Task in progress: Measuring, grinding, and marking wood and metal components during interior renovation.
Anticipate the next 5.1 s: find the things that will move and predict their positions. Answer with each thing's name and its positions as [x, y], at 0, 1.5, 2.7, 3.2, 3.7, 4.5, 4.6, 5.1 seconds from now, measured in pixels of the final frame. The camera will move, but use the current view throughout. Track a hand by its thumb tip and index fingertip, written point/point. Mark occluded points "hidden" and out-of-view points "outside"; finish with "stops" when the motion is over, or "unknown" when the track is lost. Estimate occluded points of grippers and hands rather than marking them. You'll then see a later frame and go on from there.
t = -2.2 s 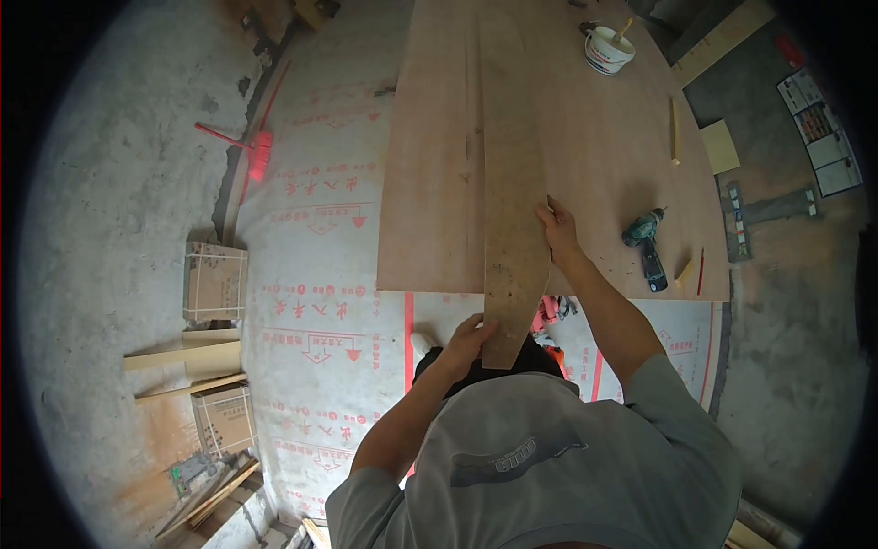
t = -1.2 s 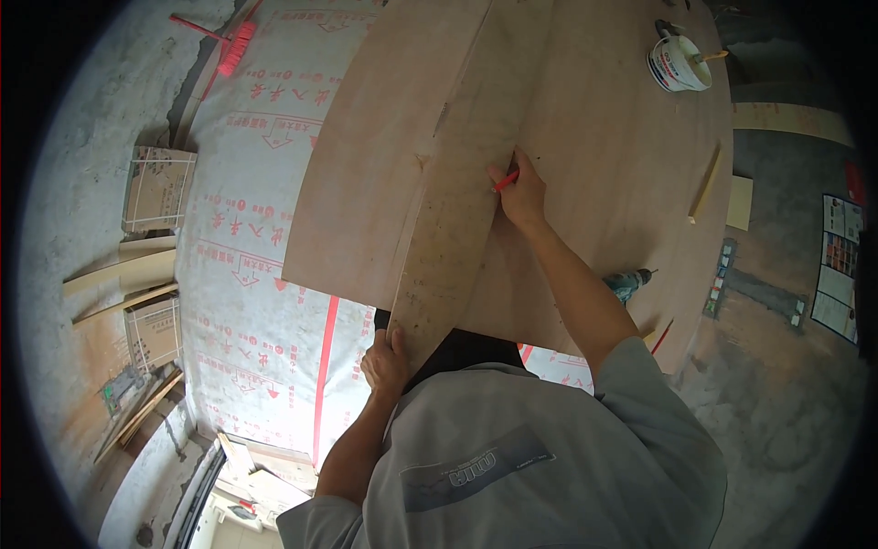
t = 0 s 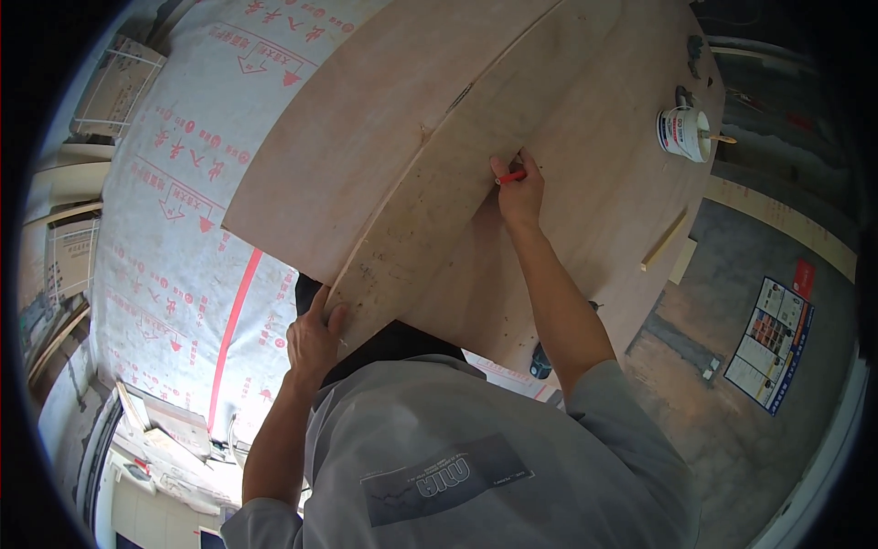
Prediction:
long wooden plank: [450, 172] [449, 188] [448, 184] [447, 182] [464, 165] stops
red carpenter pencil: [513, 177] [517, 177] [522, 171] [523, 171] [564, 85] [534, 99] stops
left hand: [341, 309]/[328, 284] [340, 309]/[324, 285] [345, 302]/[334, 289] [348, 295]/[337, 294] [346, 300]/[328, 296] [340, 307]/[334, 306] stops
right hand: [492, 159]/[512, 148] [495, 156]/[513, 147] [497, 154]/[521, 141] [494, 158]/[520, 141] [527, 70]/[579, 48] [503, 85]/[539, 68] stops

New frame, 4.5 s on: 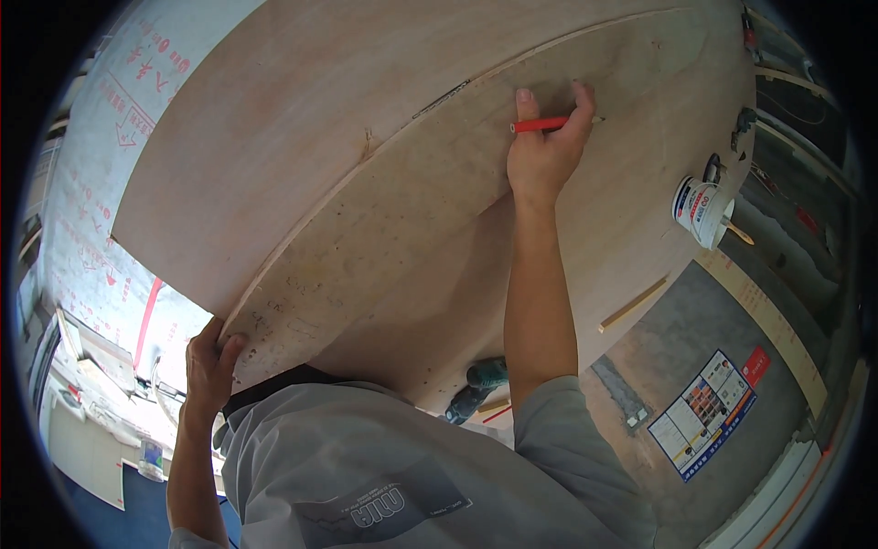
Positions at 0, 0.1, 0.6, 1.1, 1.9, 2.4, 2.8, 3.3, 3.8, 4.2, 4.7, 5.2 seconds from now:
long wooden plank: [421, 185] [422, 185] [421, 184] [424, 185] [424, 185] [410, 188] [421, 187] [411, 186] [416, 184] [419, 181] [434, 198] [439, 184]
red carpenter pencil: [551, 124] [551, 123] [551, 125] [550, 123] [551, 122] [521, 121] [507, 122] [506, 122] [508, 122] [539, 84] [538, 112] [522, 104]
left hand: [240, 334]/[237, 323] [239, 334]/[237, 324] [242, 336]/[237, 327] [243, 332]/[236, 324] [243, 332]/[237, 326] [238, 333]/[230, 323] [289, 135]/[324, 102] [391, 82]/[454, 88] [348, 145]/[384, 101] [241, 344]/[221, 320] [235, 310]/[207, 291] [417, 103]/[397, 101]
right hand: [516, 91]/[575, 84] [516, 92]/[575, 84] [516, 94]/[574, 85] [513, 94]/[572, 81] [514, 92]/[573, 82] [489, 96]/[556, 79] [486, 97]/[543, 87] [489, 95]/[540, 87] [487, 94]/[538, 87] [504, 60]/[561, 52] [510, 89]/[566, 80] [504, 85]/[553, 81]

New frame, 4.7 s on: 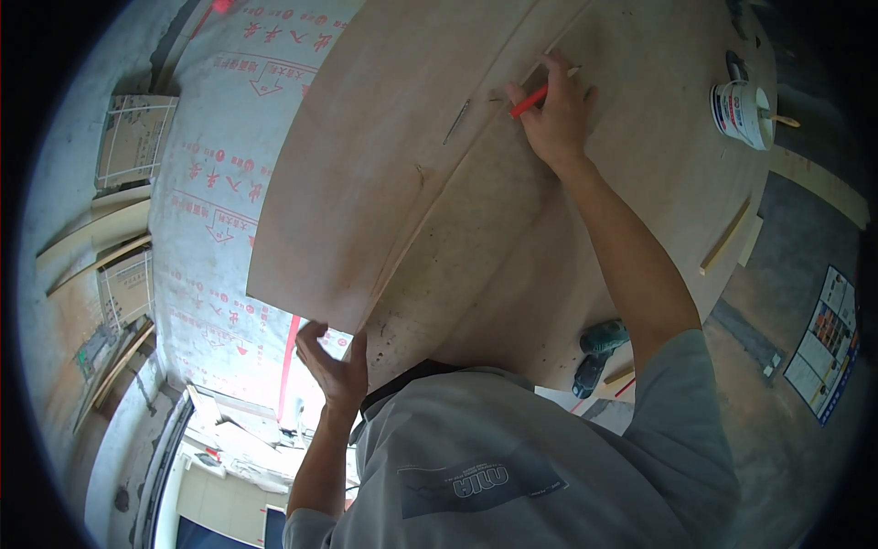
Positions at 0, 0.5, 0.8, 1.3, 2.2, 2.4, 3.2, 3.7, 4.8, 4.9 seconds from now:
red carpenter pencil: [539, 95] [523, 95] [517, 93] [570, 100] [579, 88] stops
left hand: [361, 328]/[335, 317] [445, 131]/[430, 136] [446, 119]/[436, 124] [348, 345]/[337, 336] [372, 347]/[350, 335] stops
right hand: [508, 88]/[545, 58] [501, 87]/[534, 65] [499, 86]/[531, 63] [538, 86]/[578, 66] [549, 71]/[599, 61] stops

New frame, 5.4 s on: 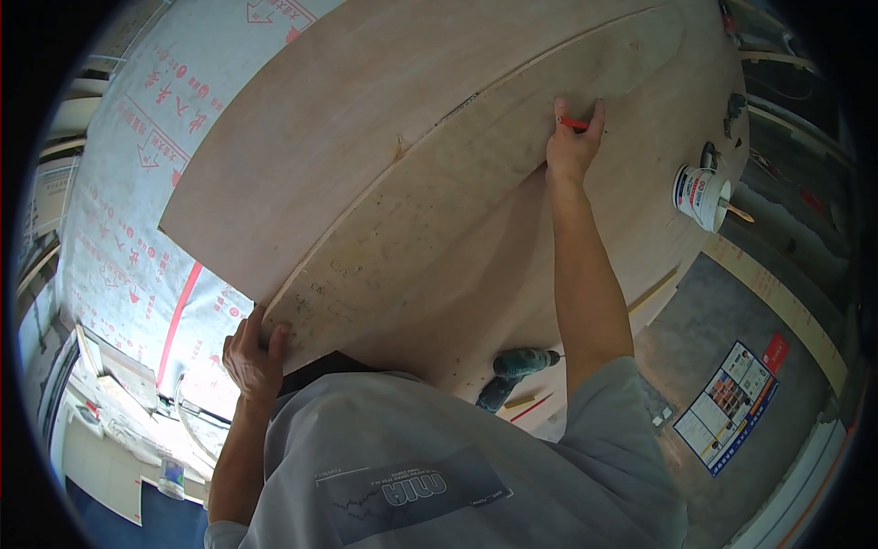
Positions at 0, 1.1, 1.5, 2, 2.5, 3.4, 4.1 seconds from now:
long wooden plank: [457, 180] [454, 180] [454, 178] [456, 177] [443, 188] [430, 193] [445, 181]
red carpenter pencil: [576, 124] [577, 123] [575, 123] [572, 99] [547, 91] [554, 91] [544, 92]
left hand: [284, 326]/[262, 306] [282, 326]/[262, 307] [283, 326]/[261, 306] [286, 326]/[262, 305] [295, 319]/[276, 299] [301, 331]/[281, 309] [295, 330]/[276, 307]
right hand: [557, 99]/[599, 104] [557, 98]/[599, 102] [555, 97]/[599, 104] [537, 79]/[605, 70] [526, 73]/[572, 66] [530, 71]/[575, 68] [519, 74]/[565, 69]

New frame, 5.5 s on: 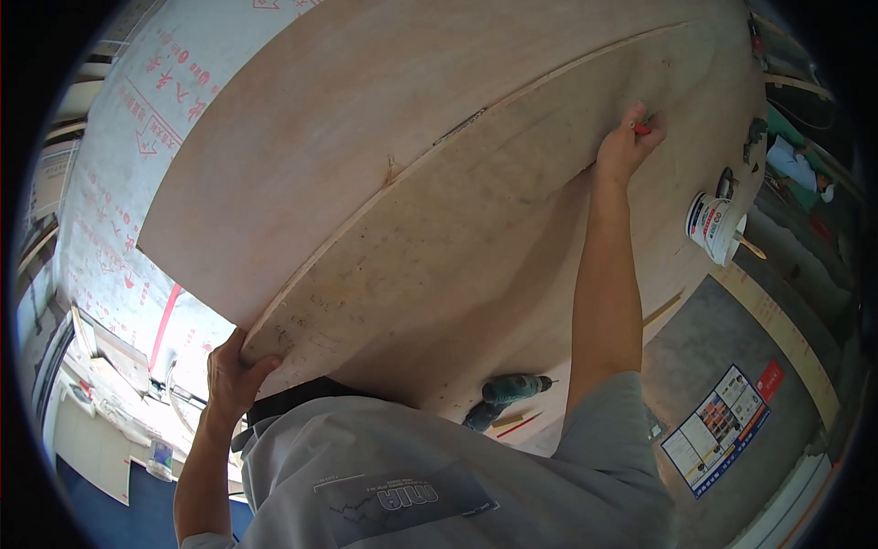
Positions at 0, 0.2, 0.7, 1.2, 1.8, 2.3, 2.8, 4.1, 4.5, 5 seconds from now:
long wooden plank: [456, 200] [456, 201] [456, 199] [454, 199] [454, 199] [449, 201] [447, 202] [434, 210] stops
red carpenter pencil: [642, 129] [664, 130] [654, 121] [658, 121] [676, 126] [674, 106] [607, 101] [529, 136] stops
left hand: [273, 362]/[260, 327] [276, 363]/[260, 330] [279, 366]/[260, 333] [280, 364]/[260, 333] [280, 365]/[258, 337] [282, 365]/[255, 334] [276, 367]/[254, 330] [411, 118]/[463, 117] [391, 117]/[449, 111] [400, 130]/[456, 130]
right hand: [638, 103]/[660, 116] [660, 109]/[670, 119] [652, 94]/[671, 104] [652, 95]/[671, 104] [686, 113]/[687, 115] [637, 70]/[682, 70] [575, 73]/[632, 65] [524, 112]/[570, 110] stops

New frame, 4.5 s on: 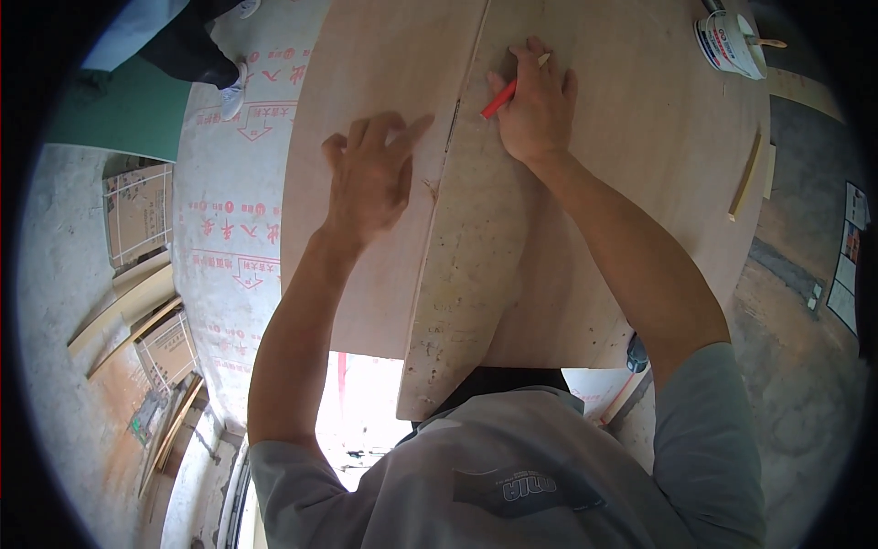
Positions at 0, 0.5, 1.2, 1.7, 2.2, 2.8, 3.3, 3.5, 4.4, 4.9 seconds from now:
long wooden plank: [486, 196] [484, 194] [486, 192] [487, 190] [492, 187] [480, 189] [484, 189] [495, 176] [495, 162] [494, 183]
red carpenter pencil: [510, 91] [510, 93] [511, 91] [512, 90] [490, 30] [487, 93] [398, 317] [406, 329] [405, 288] [436, 135]
left hand: [400, 158]/[431, 126] [415, 161]/[451, 132] [426, 158]/[453, 123] [511, 289]/[484, 241] [516, 281]/[487, 237] [522, 273]/[494, 227] [517, 265]/[485, 223] [498, 252]/[477, 216] [514, 273]/[495, 230] [512, 275]/[495, 229]

